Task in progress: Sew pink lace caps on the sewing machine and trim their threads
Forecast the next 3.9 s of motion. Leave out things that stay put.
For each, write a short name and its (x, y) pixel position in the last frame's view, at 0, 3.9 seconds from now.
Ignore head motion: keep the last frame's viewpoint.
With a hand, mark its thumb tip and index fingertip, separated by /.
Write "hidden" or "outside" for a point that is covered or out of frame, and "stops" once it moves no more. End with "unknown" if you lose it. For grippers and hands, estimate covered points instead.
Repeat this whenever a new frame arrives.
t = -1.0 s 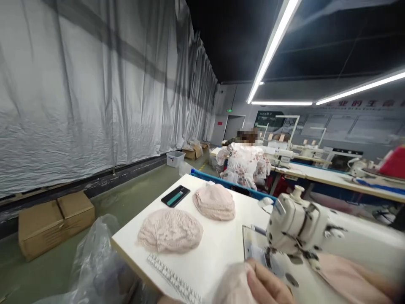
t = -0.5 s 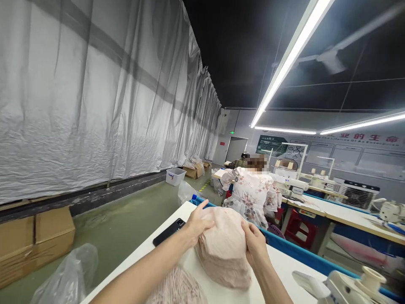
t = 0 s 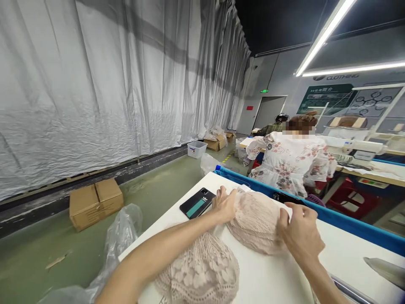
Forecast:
right hand: (279, 207)/(281, 203) outside

